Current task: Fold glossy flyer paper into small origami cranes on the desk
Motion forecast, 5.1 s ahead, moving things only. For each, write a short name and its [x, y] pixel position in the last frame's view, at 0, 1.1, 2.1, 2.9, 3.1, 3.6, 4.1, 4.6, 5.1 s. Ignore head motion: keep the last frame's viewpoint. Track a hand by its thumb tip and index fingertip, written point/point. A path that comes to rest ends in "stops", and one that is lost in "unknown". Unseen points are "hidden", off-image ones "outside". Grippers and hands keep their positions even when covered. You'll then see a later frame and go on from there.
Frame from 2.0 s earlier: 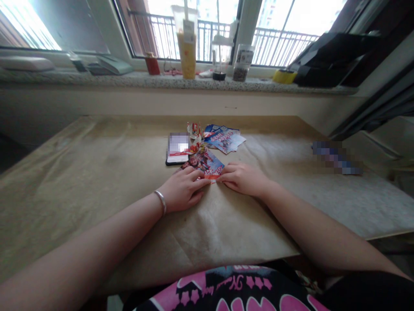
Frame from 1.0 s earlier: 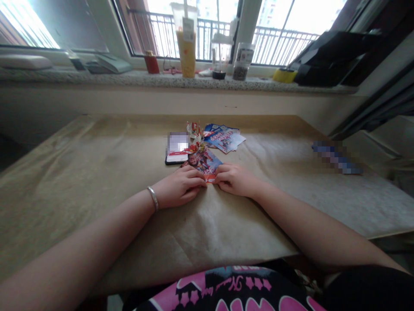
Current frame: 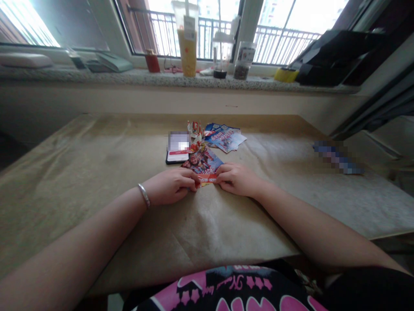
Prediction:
glossy blue and red flyer sheet: [205, 168] [204, 170] [207, 169] [217, 179] [215, 179] [211, 180] [211, 178] [210, 176] [212, 174]
left hand: [186, 187]/[196, 195] [180, 189]/[189, 198] [195, 191]/[202, 182] [192, 185]/[204, 187] [194, 185]/[202, 182] [192, 184]/[199, 168] [197, 192]/[206, 188] [194, 191]/[201, 186] [195, 188]/[206, 184]
right hand: [220, 182]/[215, 186] [231, 179]/[226, 183] [239, 171]/[235, 173] [226, 180]/[220, 179] [225, 182]/[219, 180] [223, 194]/[210, 177] [219, 194]/[211, 175] [225, 189]/[216, 186] [223, 189]/[220, 191]

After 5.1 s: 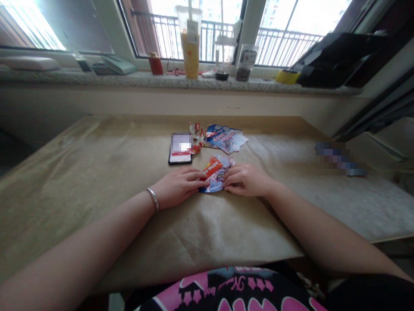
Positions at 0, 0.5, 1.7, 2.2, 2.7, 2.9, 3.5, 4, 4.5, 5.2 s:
left hand: [199, 188]/[210, 184] [200, 188]/[211, 188] [201, 188]/[215, 186] [199, 180]/[208, 180] [196, 184]/[209, 182] stops
right hand: [227, 189]/[224, 191] [226, 186]/[226, 187] [224, 172]/[230, 174] [226, 174]/[233, 178] [223, 172]/[227, 174] [222, 174]/[226, 173] [223, 174]/[228, 173] [217, 175]/[221, 171] [213, 176]/[217, 174] [212, 176]/[217, 176]

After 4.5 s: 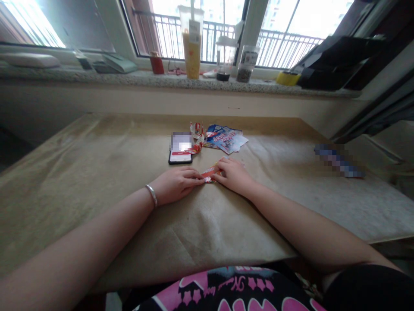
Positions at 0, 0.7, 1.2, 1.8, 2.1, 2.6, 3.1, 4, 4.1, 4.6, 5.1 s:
left hand: [198, 184]/[209, 183] [196, 184]/[208, 183] [195, 185]/[204, 185] [192, 185]/[200, 185] [193, 184]/[201, 184] [193, 184]/[202, 185] [191, 184]/[199, 185] [188, 186]/[193, 189] [190, 186]/[194, 187] [195, 186]/[205, 184] [195, 186]/[206, 183]
right hand: [211, 176]/[216, 174] [211, 176]/[216, 175] [212, 176]/[216, 175] [213, 176]/[218, 176] [213, 175]/[218, 176] [213, 176]/[217, 175] [213, 175]/[217, 175] [213, 176]/[217, 176] [212, 176]/[217, 176] [213, 177]/[216, 173] [211, 183]/[204, 183]

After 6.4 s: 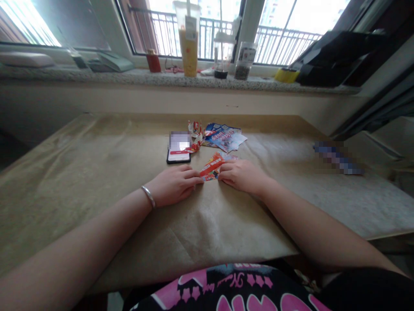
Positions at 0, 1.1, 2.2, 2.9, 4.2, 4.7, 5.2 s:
glossy blue and red flyer sheet: [215, 168] [218, 169] [218, 169] [219, 168] [206, 183] stops
left hand: [194, 185]/[204, 183] [188, 185]/[200, 186] [185, 186]/[193, 189] [188, 185]/[197, 186] [202, 198]/[204, 171] [202, 199]/[204, 172] [203, 197]/[208, 173]
right hand: [220, 179]/[219, 181] [235, 177]/[233, 182] [246, 176]/[241, 180] [241, 169]/[242, 170] [217, 176]/[210, 172] [221, 169]/[220, 178] [223, 181]/[218, 179]

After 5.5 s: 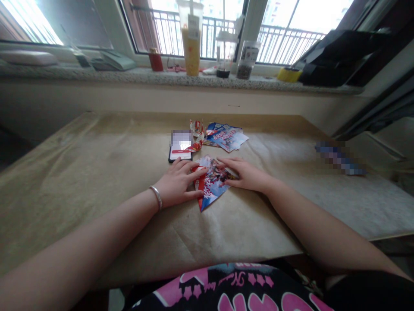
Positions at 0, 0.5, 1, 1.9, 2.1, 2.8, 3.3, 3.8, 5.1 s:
glossy blue and red flyer sheet: [211, 181] [210, 180] [208, 181] [207, 177] [207, 168] [207, 167] [208, 167] [209, 167] [208, 174]
left hand: [205, 193]/[208, 171] [199, 184]/[206, 162] [187, 181]/[194, 181] [177, 178]/[178, 181] [178, 175]/[175, 179] [193, 171]/[181, 171] [187, 172]/[180, 171] [183, 172]/[181, 171] [184, 176]/[192, 177]
right hand: [225, 183]/[215, 158] [225, 182]/[216, 165] [227, 179]/[219, 182] [233, 181]/[228, 184] [233, 177]/[233, 181] [223, 175]/[229, 173] [230, 178]/[231, 173] [234, 179]/[231, 173] [232, 180]/[230, 181]

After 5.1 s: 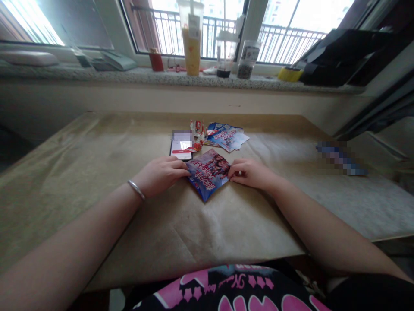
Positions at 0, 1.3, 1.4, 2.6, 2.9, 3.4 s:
glossy blue and red flyer sheet: [208, 174] [207, 173] [207, 173] [203, 166] stops
left hand: [184, 175]/[191, 176] [191, 184]/[192, 186] [190, 184]/[192, 187] [205, 187]/[202, 189] [200, 178]/[195, 184] [197, 174]/[191, 177]
right hand: [231, 179]/[229, 181] [224, 186]/[219, 182] [223, 187]/[218, 182] [221, 186]/[214, 185] [221, 185]/[217, 184] [221, 179]/[216, 175]

